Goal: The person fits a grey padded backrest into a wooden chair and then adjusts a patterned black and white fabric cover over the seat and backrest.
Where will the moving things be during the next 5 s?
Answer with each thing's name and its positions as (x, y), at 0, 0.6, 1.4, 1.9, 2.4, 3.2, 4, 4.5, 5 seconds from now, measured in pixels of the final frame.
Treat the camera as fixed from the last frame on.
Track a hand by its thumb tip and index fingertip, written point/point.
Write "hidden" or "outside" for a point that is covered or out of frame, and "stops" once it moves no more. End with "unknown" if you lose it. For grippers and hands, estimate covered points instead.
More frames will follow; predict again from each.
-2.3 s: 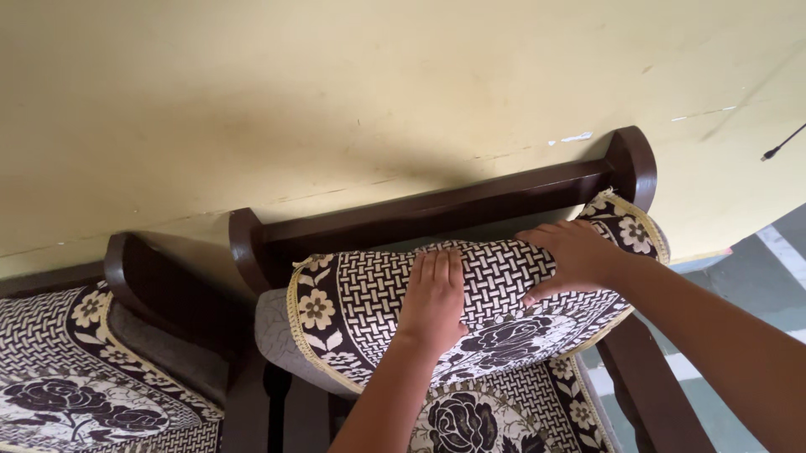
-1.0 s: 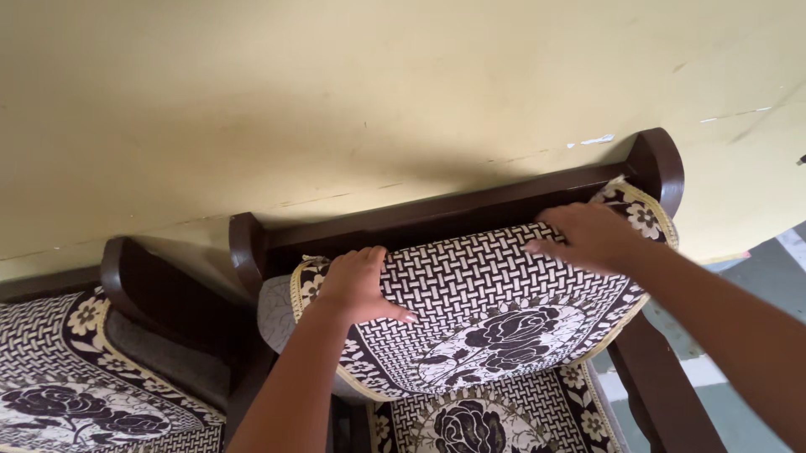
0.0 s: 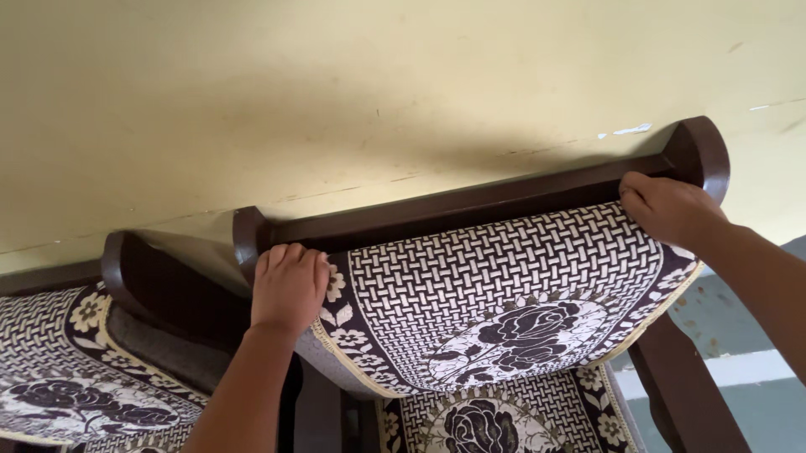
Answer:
grey padded backrest cushion: (476, 315) (478, 314) (475, 315) (468, 305) (468, 304) (443, 293) stops
black and white rose-patterned cover: (494, 311) (499, 307) (492, 305) (501, 315) (506, 315) (498, 322) (485, 329) (485, 324) (482, 340)
black and white rose-patterned cover: (501, 430) (501, 430) (501, 430) (501, 430) (501, 430) (501, 430) (501, 430) (501, 430) outside
left hand: (323, 260)/(316, 264) (314, 253)/(302, 252) (307, 248)/(295, 217) (325, 261)/(317, 233) (401, 328)/(384, 244) (375, 366)/(361, 318) (369, 398)/(357, 398) (360, 391)/(350, 393) outside/(405, 424)
right hand: (627, 195)/(628, 197) (624, 194)/(628, 177) (625, 193)/(610, 178) (627, 190)/(609, 179) (564, 251)/(561, 202) (598, 286)/(625, 244) (603, 392)/(602, 359) (602, 396)/(596, 364) (578, 445)/(572, 406)

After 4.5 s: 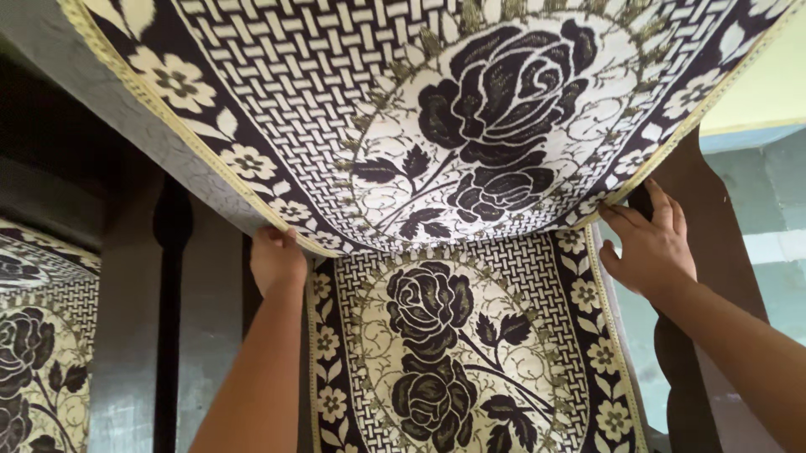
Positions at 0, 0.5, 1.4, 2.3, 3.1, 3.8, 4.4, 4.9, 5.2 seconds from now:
black and white rose-patterned cover: (460, 107) (447, 349) stops
black and white rose-patterned cover: (466, 362) (465, 352) (460, 357) (465, 366) (466, 376) (465, 383) (470, 378) (464, 387) (453, 380)
left hand: (292, 232)/(280, 235) (361, 324)/(352, 277) (344, 278)/(308, 285) (351, 354)/(336, 367) outside outside outside outside outside
right hand: (605, 242)/(603, 204) (562, 305)/(561, 264) (563, 283)/(584, 284) (585, 370)/(586, 361) (605, 444)/(618, 438) outside outside outside outside

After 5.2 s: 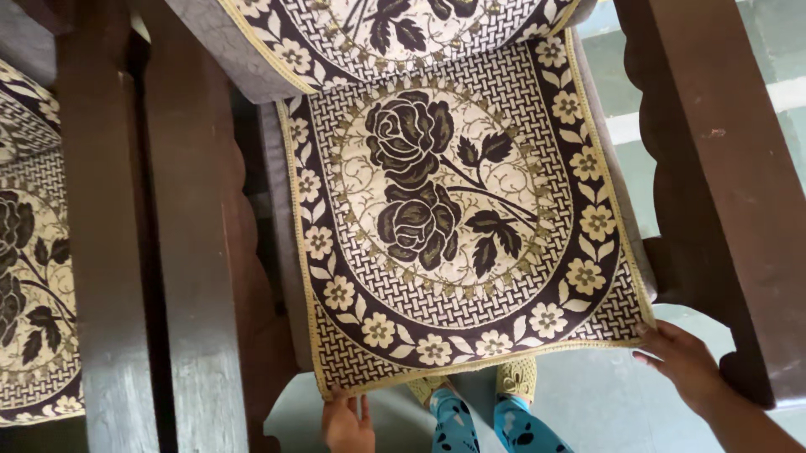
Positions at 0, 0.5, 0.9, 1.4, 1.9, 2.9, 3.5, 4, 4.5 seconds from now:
black and white rose-patterned cover: (447, 208) (458, 211) (460, 204) (462, 211) (466, 215) (462, 219) (464, 216) stops
left hand: (334, 387)/(334, 382) (359, 378)/(365, 374) (415, 381)/(413, 376) (405, 378)/(420, 373) (415, 319)/(462, 302) (406, 316)/(439, 323) (361, 330)/(403, 339) (333, 333)/(363, 332) (333, 327)/(367, 338)
right hand: (642, 330)/(632, 330) (643, 330)/(636, 326) (635, 348)/(633, 346) (640, 336)/(636, 336) (610, 287)/(594, 293) (635, 275)/(612, 295) (637, 272)/(620, 294) stops

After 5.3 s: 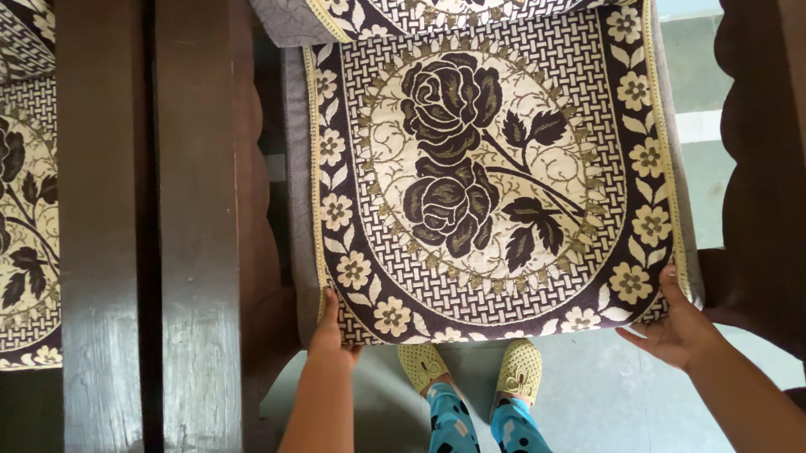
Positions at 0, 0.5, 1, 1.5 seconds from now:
black and white rose-patterned cover: (485, 172) (485, 171) (494, 155) (491, 149)
left hand: (328, 291)/(344, 309) (327, 297)/(329, 298) (325, 273)/(352, 269) (338, 286)/(333, 311)
right hand: (671, 266)/(640, 279) (625, 287)/(695, 293) (454, 338)/(436, 269) (456, 322)/(434, 260)

